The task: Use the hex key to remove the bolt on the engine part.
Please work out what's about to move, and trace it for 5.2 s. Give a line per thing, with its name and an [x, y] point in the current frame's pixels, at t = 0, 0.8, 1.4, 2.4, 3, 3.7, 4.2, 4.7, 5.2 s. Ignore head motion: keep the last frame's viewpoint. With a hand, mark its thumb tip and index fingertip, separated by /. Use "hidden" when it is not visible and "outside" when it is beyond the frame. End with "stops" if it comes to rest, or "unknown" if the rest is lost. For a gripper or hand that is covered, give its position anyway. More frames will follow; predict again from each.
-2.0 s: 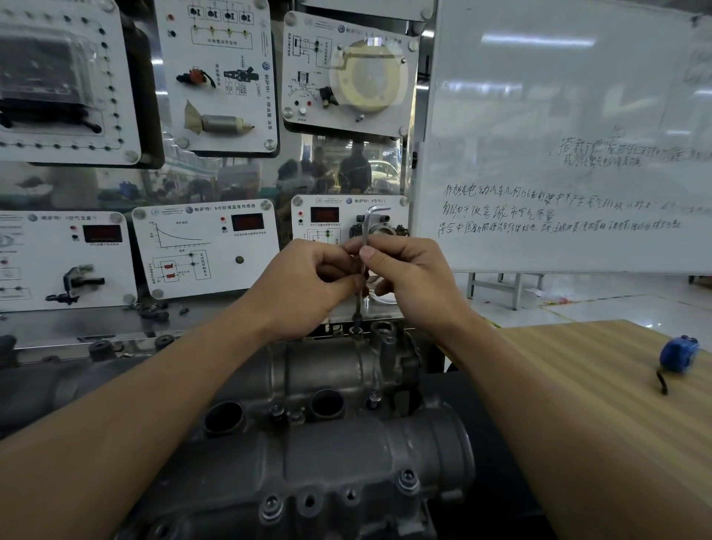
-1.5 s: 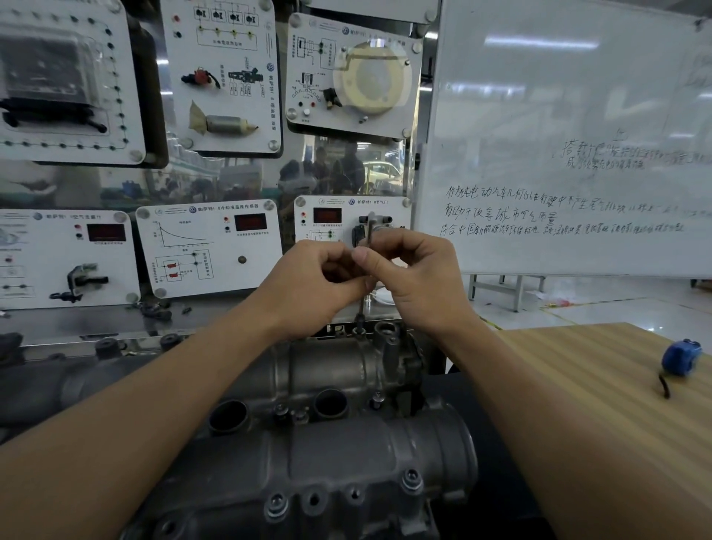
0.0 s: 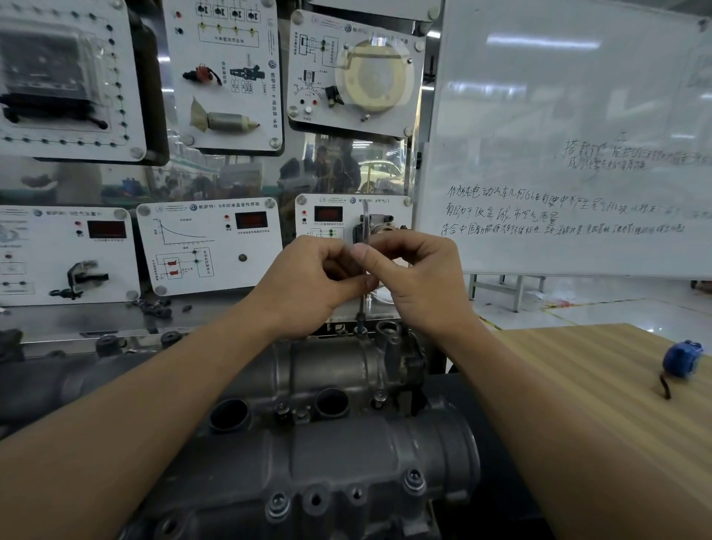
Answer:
silver L-shaped hex key: [365, 258] [367, 260] [367, 261] [369, 260] [345, 244] [294, 267] [287, 268] [285, 271] [280, 271]
left hand: [375, 280]/[367, 276] [375, 277]/[371, 273] [375, 282]/[385, 275] [368, 311]/[370, 312] [344, 271]/[354, 270] [303, 293]/[298, 302] [294, 294]/[294, 303] [295, 298]/[293, 300] [305, 301]/[278, 299]
right hand: [354, 247]/[360, 249] [357, 244]/[360, 252] [352, 249]/[358, 259] [371, 239]/[351, 250] [346, 222]/[322, 226] [293, 231]/[282, 245] [287, 231]/[273, 244] [275, 250]/[275, 247] [278, 260]/[283, 262]

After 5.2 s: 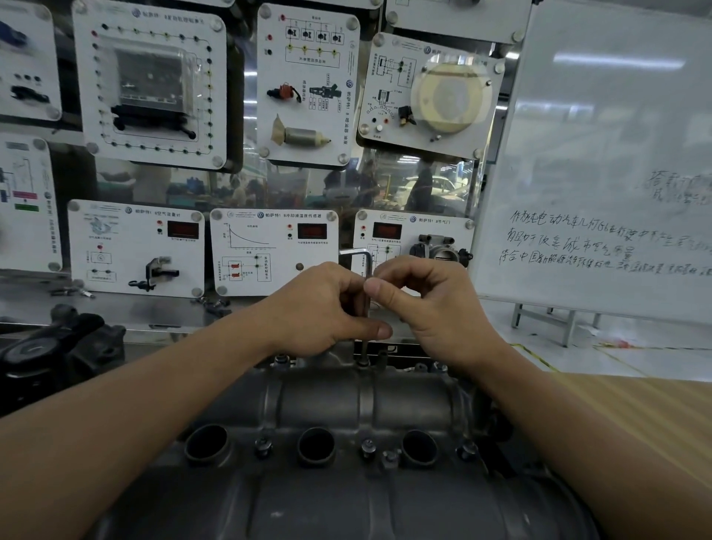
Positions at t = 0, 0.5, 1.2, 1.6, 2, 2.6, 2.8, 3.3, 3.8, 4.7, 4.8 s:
left hand: [389, 331]/[360, 325] [382, 324]/[391, 317] [379, 322]/[379, 314] [387, 323]/[380, 313] [373, 314]/[385, 317] [389, 324]/[380, 318] [375, 322]/[385, 312] [382, 329]/[379, 319] [367, 328]/[383, 317] stops
right hand: [368, 287]/[372, 289] [373, 287]/[372, 289] [371, 284]/[374, 280] [376, 279]/[374, 279] [380, 277]/[362, 274] [371, 285]/[372, 285] [374, 284]/[360, 279] [366, 291]/[367, 285] [373, 285]/[363, 289] [372, 286]/[369, 290] [373, 286]/[362, 289]

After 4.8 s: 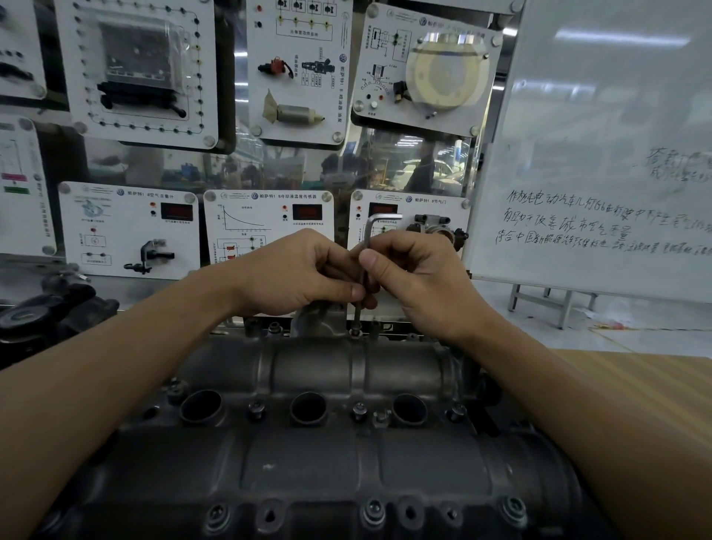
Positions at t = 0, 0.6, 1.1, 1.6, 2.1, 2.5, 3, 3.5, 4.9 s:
left hand: [358, 293]/[372, 289] [375, 298]/[368, 291] [360, 289]/[375, 285] [374, 297]/[370, 292] [357, 291]/[372, 284] [371, 294]/[370, 286] [368, 287]/[380, 281] [376, 291]/[367, 288] [365, 287]/[377, 278]

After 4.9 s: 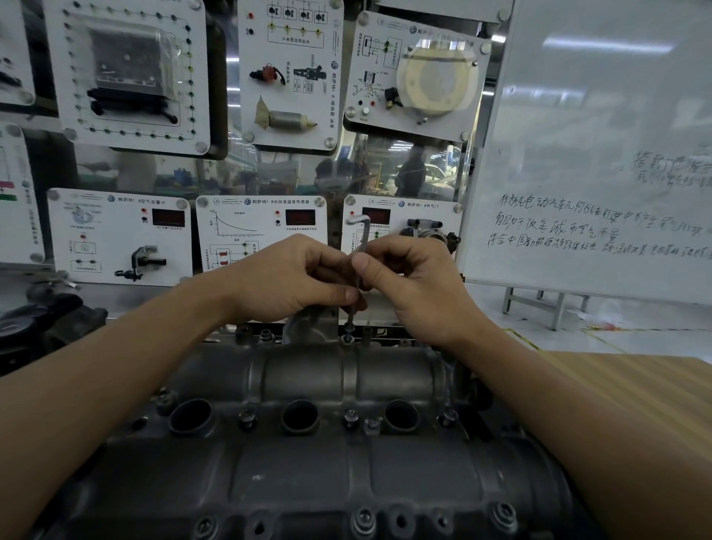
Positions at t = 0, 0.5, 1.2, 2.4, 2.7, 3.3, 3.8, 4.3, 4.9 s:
left hand: [356, 293]/[369, 284] [363, 299]/[360, 292] [366, 297]/[359, 289] [359, 300]/[372, 292] [364, 305]/[366, 299] [359, 299]/[369, 293] [362, 300]/[370, 292] [366, 298]/[365, 282] [358, 299]/[367, 287]

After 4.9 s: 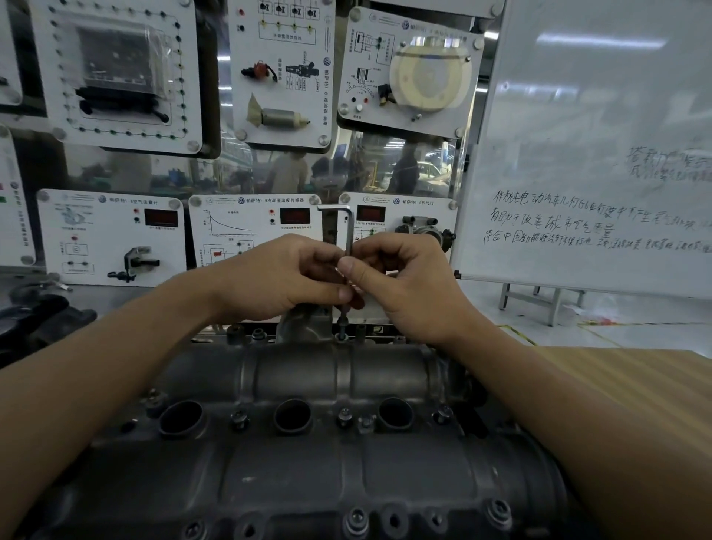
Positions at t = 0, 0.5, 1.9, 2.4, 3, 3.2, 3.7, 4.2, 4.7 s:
silver L-shaped hex key: [347, 259] [348, 264] [318, 216] [253, 259] [254, 270] [250, 269] [243, 276] [253, 274] [254, 270]
left hand: [351, 296]/[360, 284] [364, 321]/[368, 302] [320, 251]/[333, 242] [266, 297]/[260, 298] [266, 307]/[266, 297] [269, 311]/[263, 299] [269, 316]/[256, 306] [263, 298]/[260, 298] [268, 303]/[258, 300]
right hand: [340, 261]/[341, 259] [344, 258]/[338, 263] [314, 212]/[301, 224] [235, 236]/[244, 254] [238, 247]/[245, 257] [234, 254]/[243, 259] [239, 261]/[238, 267] [234, 257]/[247, 260] [240, 254]/[250, 255]

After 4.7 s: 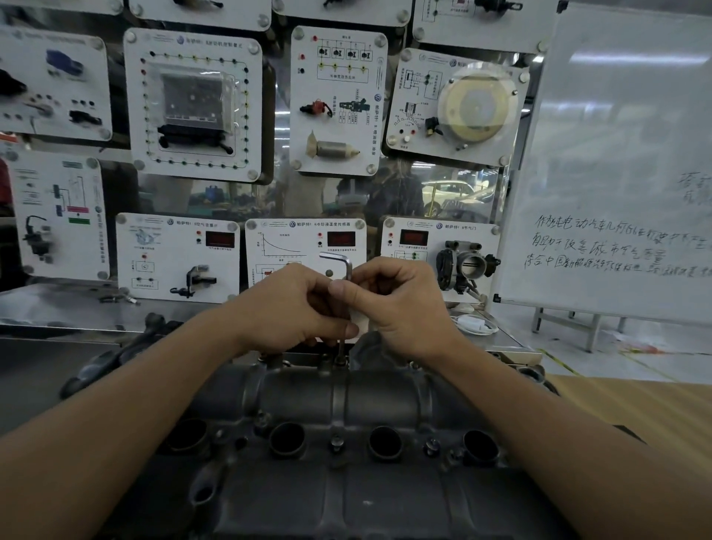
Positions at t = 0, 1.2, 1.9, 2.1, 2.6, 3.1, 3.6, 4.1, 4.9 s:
left hand: [354, 333]/[350, 331] [342, 329]/[360, 325] [352, 329]/[354, 324] [357, 326]/[346, 322] [344, 318]/[360, 316] [357, 315]/[355, 310] [352, 321]/[355, 318] [352, 325]/[363, 321] [357, 319]/[362, 319]

